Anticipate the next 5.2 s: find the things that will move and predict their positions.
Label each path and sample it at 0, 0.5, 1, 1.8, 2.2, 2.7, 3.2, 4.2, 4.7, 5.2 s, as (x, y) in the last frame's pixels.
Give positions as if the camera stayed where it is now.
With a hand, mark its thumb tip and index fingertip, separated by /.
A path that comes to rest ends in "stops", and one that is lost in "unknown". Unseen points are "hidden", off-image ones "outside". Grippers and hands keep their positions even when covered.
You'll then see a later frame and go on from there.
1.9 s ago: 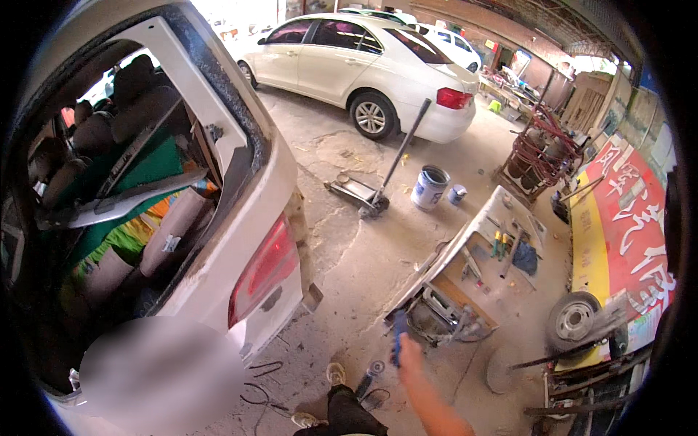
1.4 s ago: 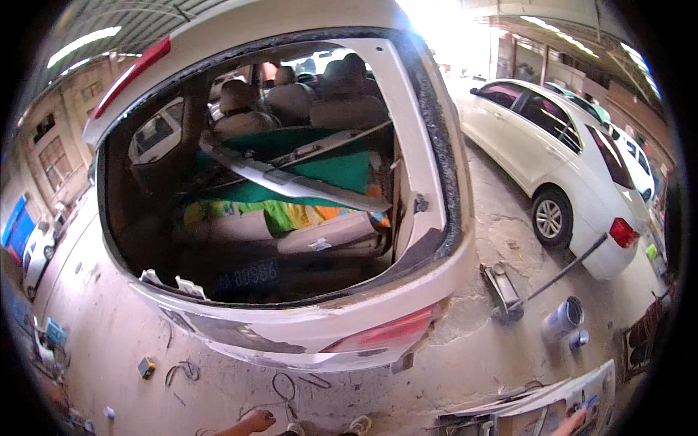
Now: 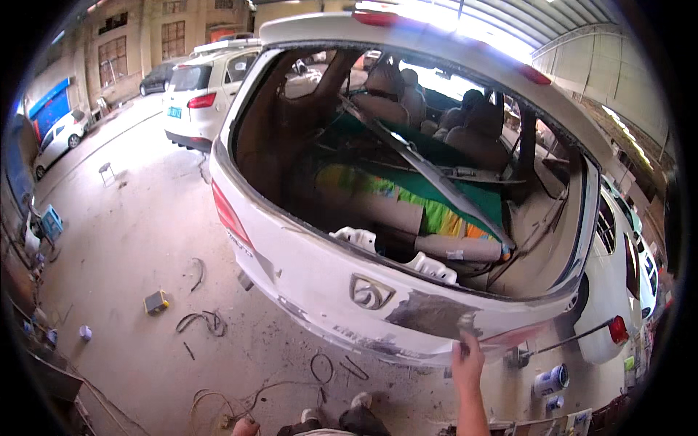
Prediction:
left hand: (260, 427)/(253, 421) (267, 429)/(263, 428) (273, 417)/(271, 421) (253, 367)/(249, 367) (279, 294)/(277, 271) (287, 267)/(287, 237) (277, 261)/(282, 246) (261, 319)/(258, 313) (286, 280)/(285, 283) (280, 276)/(281, 277)
right hand: (457, 346)/(463, 334) (384, 263)/(390, 261) (379, 264)/(387, 265) (388, 278)/(397, 269) (350, 407)/(355, 401) (383, 429)/(384, 433) (381, 418)/(382, 421) (369, 415)/(372, 417) outside (359, 427)/(362, 431)

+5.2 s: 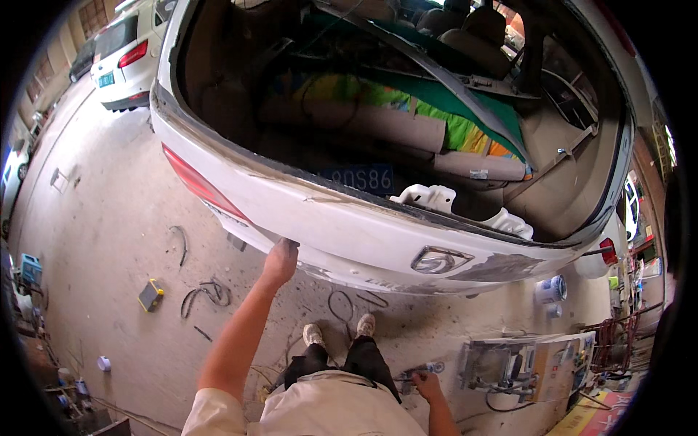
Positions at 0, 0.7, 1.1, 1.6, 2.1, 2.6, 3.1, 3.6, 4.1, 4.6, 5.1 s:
left hand: (295, 242)/(293, 242) (297, 244)/(295, 241) (289, 239)/(288, 239) (293, 241)/(295, 246) (297, 243)/(299, 247) (296, 245)/(298, 248) (296, 244)/(294, 246) (263, 342)/(259, 340) (267, 355)/(267, 356) (267, 353)/(263, 352) (274, 345)/(272, 346)
right hand: (412, 376)/(414, 377) (405, 382)/(406, 384) (395, 370)/(397, 373) (391, 373)/(392, 378) (396, 374)/(397, 375) (400, 376)/(398, 380) (396, 373)/(397, 374) (397, 373)/(396, 377) (396, 360)/(397, 359) (394, 368)/(396, 370) (397, 364)/(397, 365)

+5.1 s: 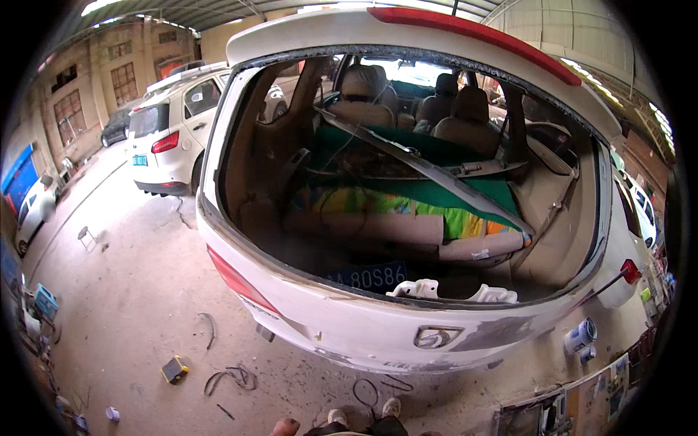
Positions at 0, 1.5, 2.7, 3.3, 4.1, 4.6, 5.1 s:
left hand: (298, 423)/(296, 424) (304, 429)/(301, 431) (461, 419)/(455, 402) outside outside outside outside
right hand: (420, 435)/outside (433, 429)/(434, 429) (441, 412)/(425, 414) (478, 394)/(457, 400) (484, 409)/(470, 412) (476, 417)/(463, 421) (485, 420)/(473, 422)

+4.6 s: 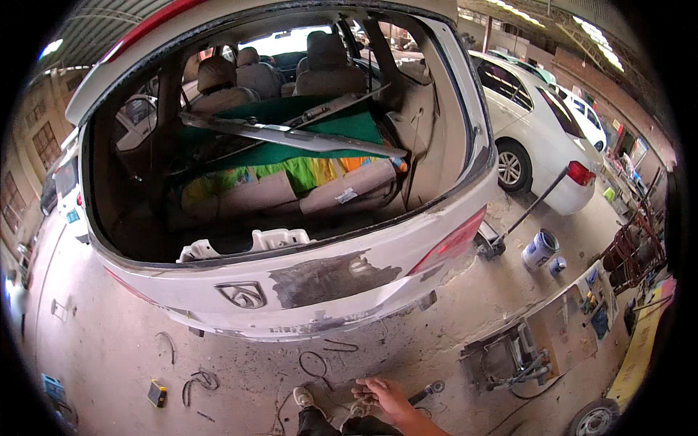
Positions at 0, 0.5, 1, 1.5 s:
right hand: (369, 379)/(358, 384) (382, 382)/(372, 384) (385, 373)/(376, 376) (377, 380)/(369, 383)

